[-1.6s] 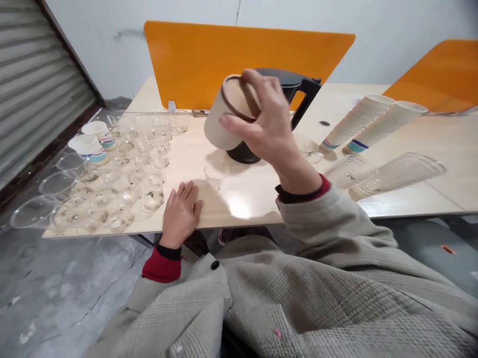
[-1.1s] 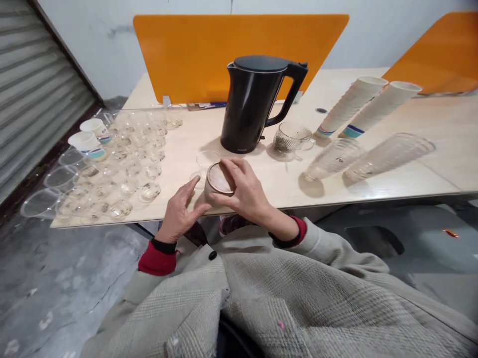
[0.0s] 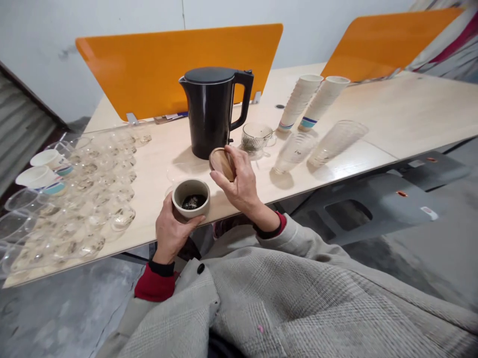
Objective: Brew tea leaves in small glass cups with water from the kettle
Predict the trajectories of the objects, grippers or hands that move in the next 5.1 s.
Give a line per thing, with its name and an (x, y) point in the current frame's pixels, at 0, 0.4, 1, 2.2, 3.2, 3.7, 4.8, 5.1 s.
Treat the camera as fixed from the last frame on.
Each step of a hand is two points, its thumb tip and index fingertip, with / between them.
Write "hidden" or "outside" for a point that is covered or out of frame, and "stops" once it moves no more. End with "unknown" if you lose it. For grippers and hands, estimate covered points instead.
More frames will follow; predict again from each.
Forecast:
round wooden lid: (221, 165) (230, 179) (225, 182) stops
long gold spoon: (263, 137) (263, 137) (256, 139) (203, 191) (207, 183) (200, 160) (186, 176) (205, 154)
right hand: (208, 175)/(218, 149) (222, 182)/(232, 164) (259, 131)/(260, 129) (225, 192)/(217, 198) (222, 169)/(223, 178) (215, 157)/(211, 165) (191, 167)/(192, 177) (221, 145)/(218, 155)

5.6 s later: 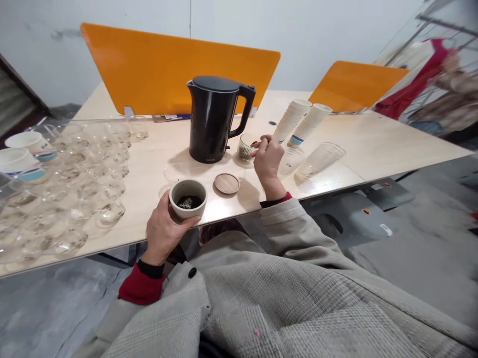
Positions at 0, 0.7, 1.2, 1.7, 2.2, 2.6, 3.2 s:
beige ceramic tea canister: (187, 201) (189, 204) (189, 205) (179, 209) (201, 174) (170, 142) (165, 154)
round wooden lid: (226, 184) (223, 184) (208, 189) (179, 203) (209, 161) (171, 127) (161, 140)
left hand: (196, 215)/(172, 188) (200, 220)/(174, 191) (201, 221)/(175, 191) (196, 219)/(174, 192) (199, 227)/(190, 204) (198, 228)/(196, 212) (198, 230)/(196, 213)
right hand: (264, 137)/(257, 139) (216, 186)/(223, 169) (199, 202)/(198, 171) (166, 223)/(169, 190) (197, 174)/(198, 140) (162, 135)/(167, 113) (157, 151)/(158, 134)

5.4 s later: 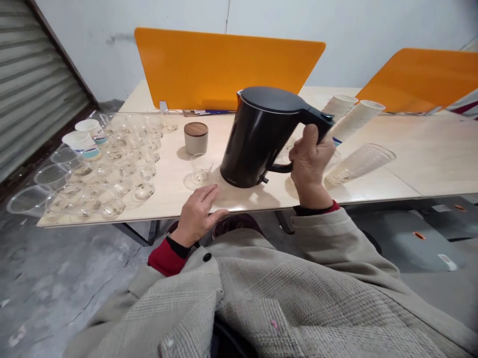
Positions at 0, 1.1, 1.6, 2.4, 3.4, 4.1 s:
black electric kettle: (258, 137) (273, 157) (264, 157) (260, 156) (260, 155) (269, 145)
right hand: (314, 121)/(304, 134) (328, 108)/(334, 130) (300, 106)/(314, 121) (288, 105)/(305, 118) (288, 102)/(304, 117) (324, 102)/(333, 130)

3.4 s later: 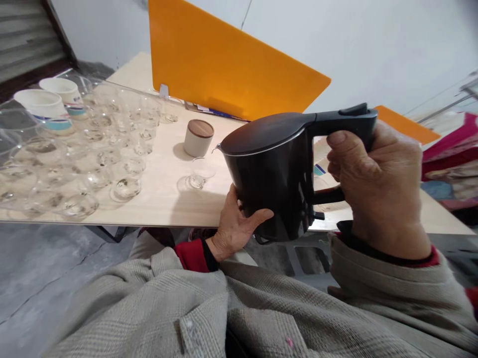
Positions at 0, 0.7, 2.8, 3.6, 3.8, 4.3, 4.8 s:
black electric kettle: (272, 176) (282, 168) (255, 128) stops
left hand: (279, 210)/(253, 185) (271, 203)/(244, 168) (188, 182)/(178, 163) (194, 189)/(189, 169) (186, 183)/(180, 164) (181, 187)/(181, 173) (185, 188)/(180, 173)
right hand: (327, 132)/(335, 151) (372, 145)/(357, 172) unknown

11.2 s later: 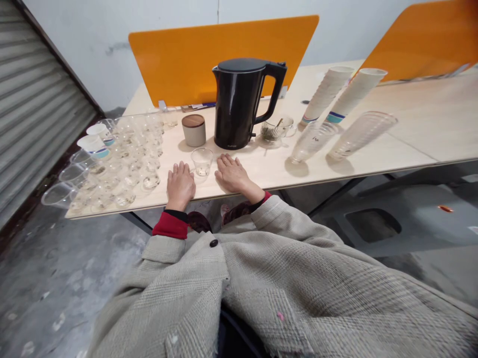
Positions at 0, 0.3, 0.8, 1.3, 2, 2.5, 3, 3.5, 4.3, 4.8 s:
long gold spoon: (278, 125) (278, 125) (278, 125) (278, 125) (277, 128) (275, 129) (297, 106) (233, 142) (207, 151) (207, 152)
right hand: (218, 171)/(218, 160) (218, 171)/(218, 160) (217, 171)/(218, 159) (218, 171)/(218, 160) (281, 123)/(287, 113) (277, 113)/(277, 119) (319, 87)/(305, 100) (255, 133)/(245, 141) (218, 144)/(207, 151) (218, 143)/(209, 150)

